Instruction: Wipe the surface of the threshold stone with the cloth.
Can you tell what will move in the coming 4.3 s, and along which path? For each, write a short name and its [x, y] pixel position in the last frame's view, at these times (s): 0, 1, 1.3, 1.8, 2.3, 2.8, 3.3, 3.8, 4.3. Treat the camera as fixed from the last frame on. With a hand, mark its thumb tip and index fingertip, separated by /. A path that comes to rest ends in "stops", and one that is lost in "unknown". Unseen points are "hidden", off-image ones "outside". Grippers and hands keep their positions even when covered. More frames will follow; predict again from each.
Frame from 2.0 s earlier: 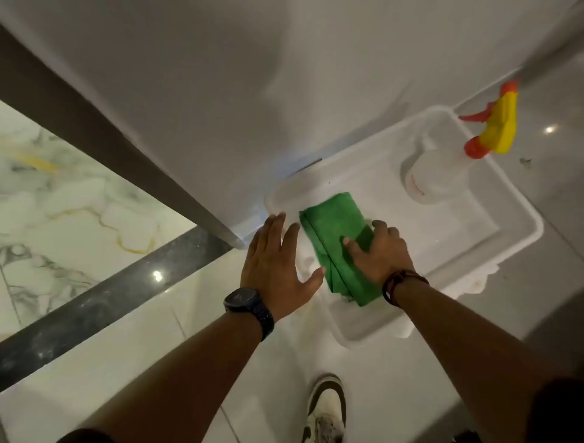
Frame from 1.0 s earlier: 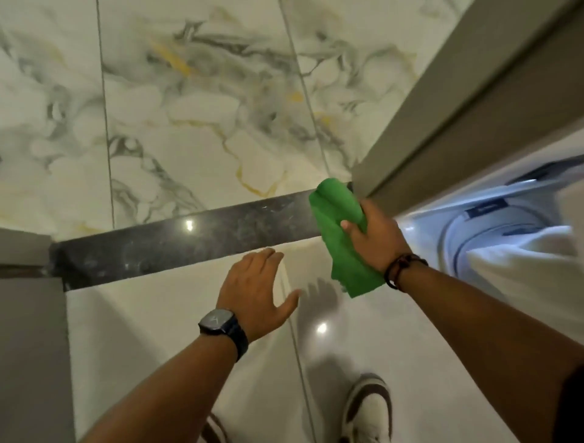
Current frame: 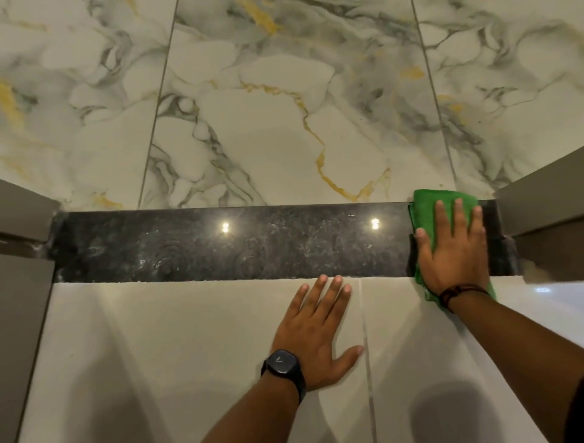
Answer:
green cloth: [447, 242] [391, 240] [419, 255] [426, 237] [406, 256] [352, 229] [341, 237] [241, 247] [203, 228]
left hand: [358, 344]/[344, 284] [332, 321]/[303, 273] [324, 315]/[290, 271] [294, 322]/[254, 278] [285, 319]/[243, 276] [251, 322]/[202, 278] [189, 310]/[134, 285] [167, 306]/[101, 283] [159, 302]/[93, 280]
right hand: [422, 230]/[443, 205] [348, 238]/[355, 206] [393, 269]/[385, 239] [391, 231]/[401, 207] [387, 272]/[378, 245] [322, 230]/[322, 205] [316, 246]/[312, 221] [226, 271]/[206, 245] [178, 243]/[169, 217]

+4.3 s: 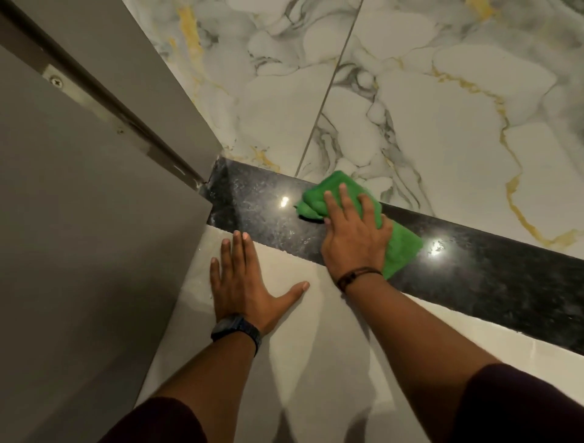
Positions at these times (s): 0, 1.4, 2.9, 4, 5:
green cloth: [360, 219] [278, 187] [350, 250] [471, 256] outside
left hand: [304, 280]/[242, 234] [300, 282]/[234, 232] [300, 284]/[231, 236] [448, 349]/[357, 277] [528, 389]/[429, 295]
right hand: [329, 225]/[327, 196] [258, 201]/[243, 174] [335, 270]/[320, 243] [448, 266]/[442, 235] outside

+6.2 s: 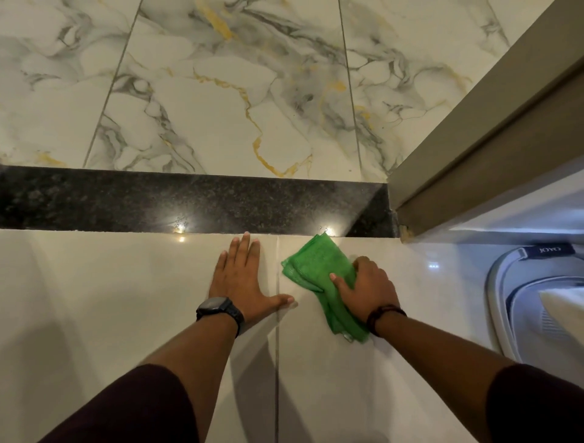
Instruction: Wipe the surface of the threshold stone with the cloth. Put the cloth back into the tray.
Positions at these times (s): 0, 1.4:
green cloth: [327, 283] outside
left hand: [294, 294]/[253, 234] outside
right hand: [333, 274]/[352, 269] outside

